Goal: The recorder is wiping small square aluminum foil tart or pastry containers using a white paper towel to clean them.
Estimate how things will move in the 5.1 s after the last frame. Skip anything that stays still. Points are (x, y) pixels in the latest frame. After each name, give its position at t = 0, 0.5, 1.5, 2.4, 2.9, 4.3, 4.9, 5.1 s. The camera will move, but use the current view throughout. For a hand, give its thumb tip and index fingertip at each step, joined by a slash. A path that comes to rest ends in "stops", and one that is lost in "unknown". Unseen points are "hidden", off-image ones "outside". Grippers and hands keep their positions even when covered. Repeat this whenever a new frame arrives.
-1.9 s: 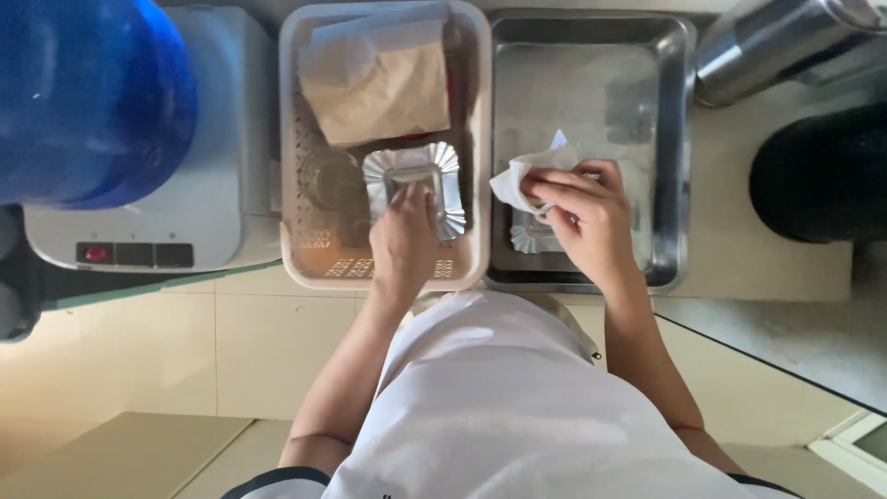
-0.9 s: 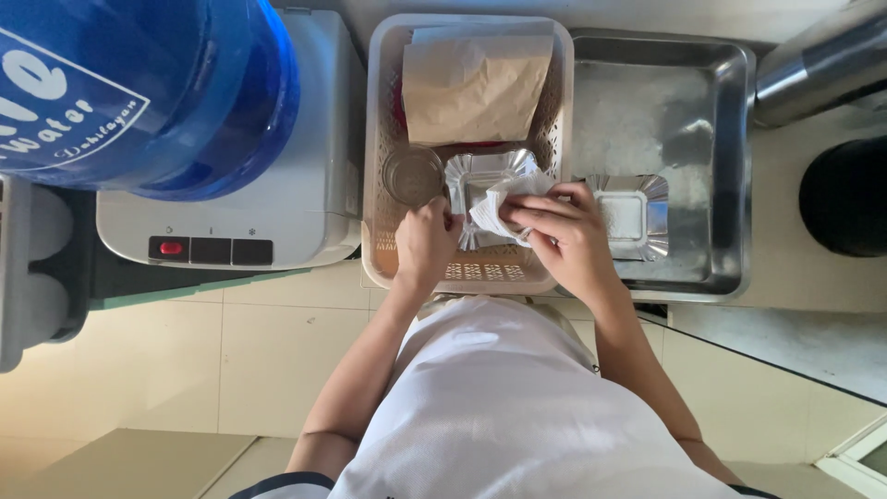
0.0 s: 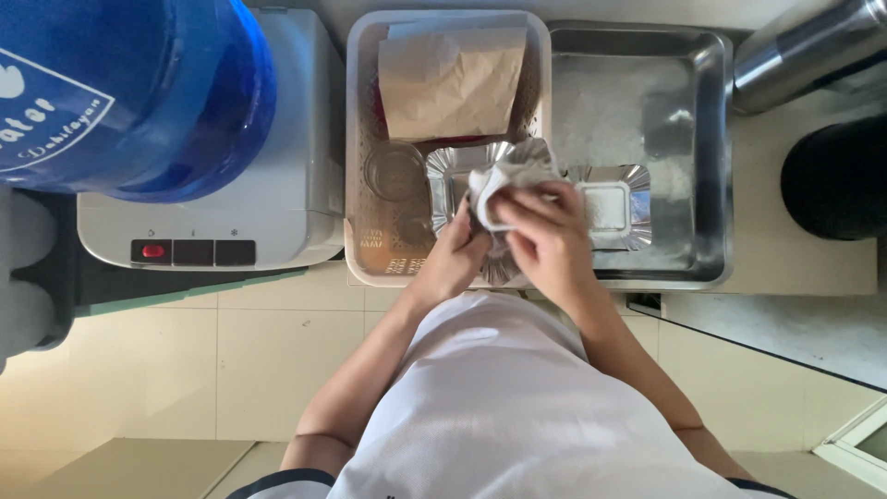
white paper towel: (507, 180) (541, 174) (540, 160) (530, 169) (546, 178) (586, 178) (652, 169) (696, 163)
square foil container: (504, 208) (535, 213) (521, 214) (492, 188) (516, 173) (549, 192) (587, 190) (615, 193)
left hand: (486, 244)/(482, 189) (511, 241)/(509, 177) (497, 245)/(491, 176) (474, 215)/(482, 190) (464, 182)/(480, 162) (498, 192)/(508, 166) (534, 190)/(543, 185) (556, 204)/(560, 198)
right hand: (513, 227)/(498, 202) (546, 212)/(537, 180) (550, 195)/(532, 165) (540, 209)/(518, 187) (550, 215)/(529, 196) (597, 207)/(580, 176) (658, 199)/(647, 168) (707, 198)/(706, 166)

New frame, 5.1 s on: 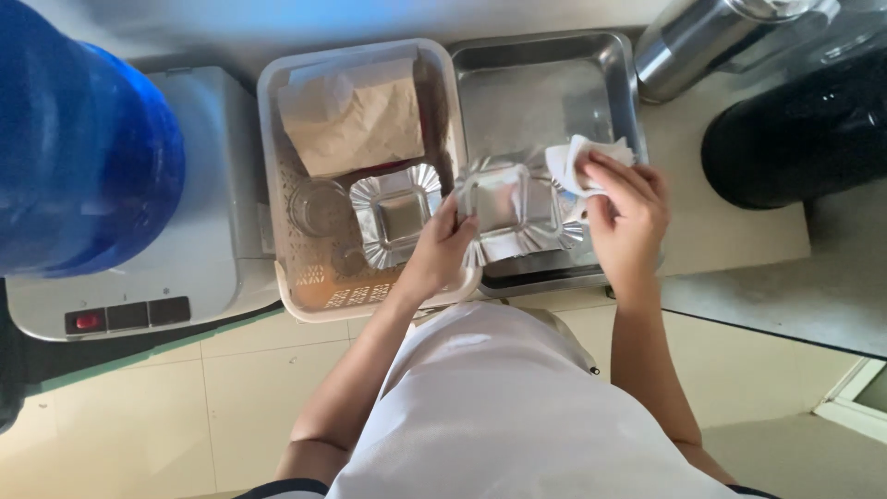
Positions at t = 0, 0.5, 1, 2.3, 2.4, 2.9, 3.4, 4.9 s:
white paper towel: (582, 162) (628, 167) (588, 166) (438, 199) (438, 198) (424, 180) (467, 167) (464, 173)
square foil container: (510, 205) (539, 194) (534, 203) stops
square foil container: (398, 215) (398, 215) (398, 215) (403, 206) (401, 205) (432, 204) (468, 197) (457, 199)
left hand: (474, 219)/(478, 212) (492, 212)/(476, 184) (509, 228)/(468, 181) (370, 231)/(361, 234) (361, 230)/(356, 232) (411, 237)/(392, 194) (448, 241)/(428, 176) (445, 254)/(417, 192)
right hand: (600, 193)/(589, 164) (642, 190)/(634, 160) (605, 188)/(593, 162) (462, 218)/(436, 197) (463, 215)/(437, 194) (443, 216)/(424, 183) (472, 201)/(462, 171) (471, 209)/(457, 186)

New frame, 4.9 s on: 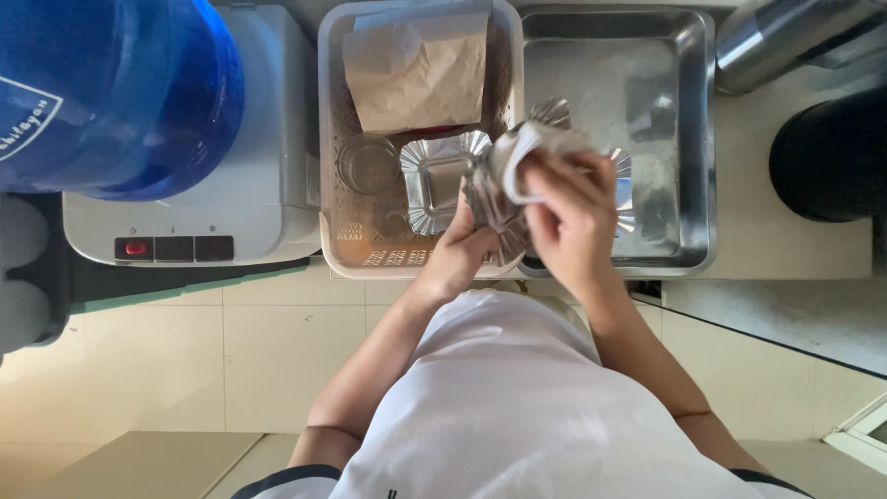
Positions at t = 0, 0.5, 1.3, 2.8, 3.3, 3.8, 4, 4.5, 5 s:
white paper towel: (535, 152) (558, 174) (626, 169) (558, 168) (481, 187) (492, 183) (499, 173) (515, 166) (564, 164)
square foil container: (513, 180) (528, 173) (565, 148) (591, 194) stops
square foil container: (441, 183) (441, 183) (441, 183) (441, 183) (441, 183) (455, 180) (466, 200) (509, 188) (554, 185)
left hand: (493, 236)/(474, 168) (499, 197)/(513, 173) (504, 158)/(531, 131) (512, 194)/(496, 176) (424, 198)/(409, 202) (415, 195)/(408, 195) (429, 202)/(420, 198) (480, 210)/(480, 165) (522, 217)/(524, 171)
right hand: (535, 192)/(526, 166) (558, 214)/(536, 196) (626, 202)/(610, 181) (581, 187)/(563, 168) (507, 204)/(483, 188) (509, 208)/(485, 190) (509, 194)/(493, 173) (519, 213)/(497, 185) (561, 206)/(548, 176)

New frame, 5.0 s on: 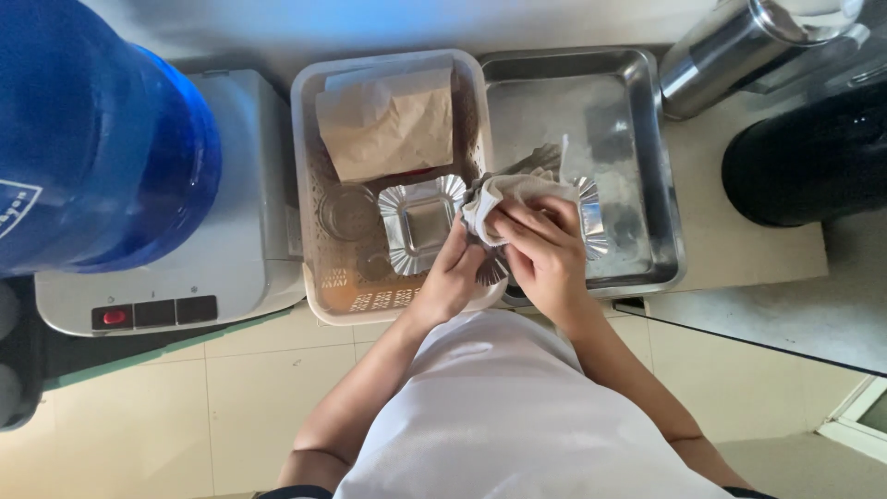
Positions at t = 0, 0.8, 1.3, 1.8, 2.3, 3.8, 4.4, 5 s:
white paper towel: (507, 200) (526, 186) (489, 190) (484, 189) (491, 204) (559, 200) (570, 195) (658, 188)
square foil container: (507, 215) (501, 225) (465, 216) (459, 216) (481, 209) (514, 191) (542, 211) (550, 210)
left hand: (480, 249)/(478, 205) (472, 256)/(465, 204) (440, 252)/(433, 210) (435, 253)/(432, 211) (445, 225)/(449, 201) (473, 200)/(493, 195) (515, 242)/(522, 204) (521, 225)/(493, 183)
right hand: (511, 237)/(493, 212) (541, 212)/(528, 184) (506, 221)/(484, 201) (498, 221)/(476, 201) (516, 231)/(494, 210) (562, 229)/(550, 204) (585, 223)/(572, 192) (667, 207)/(672, 173)

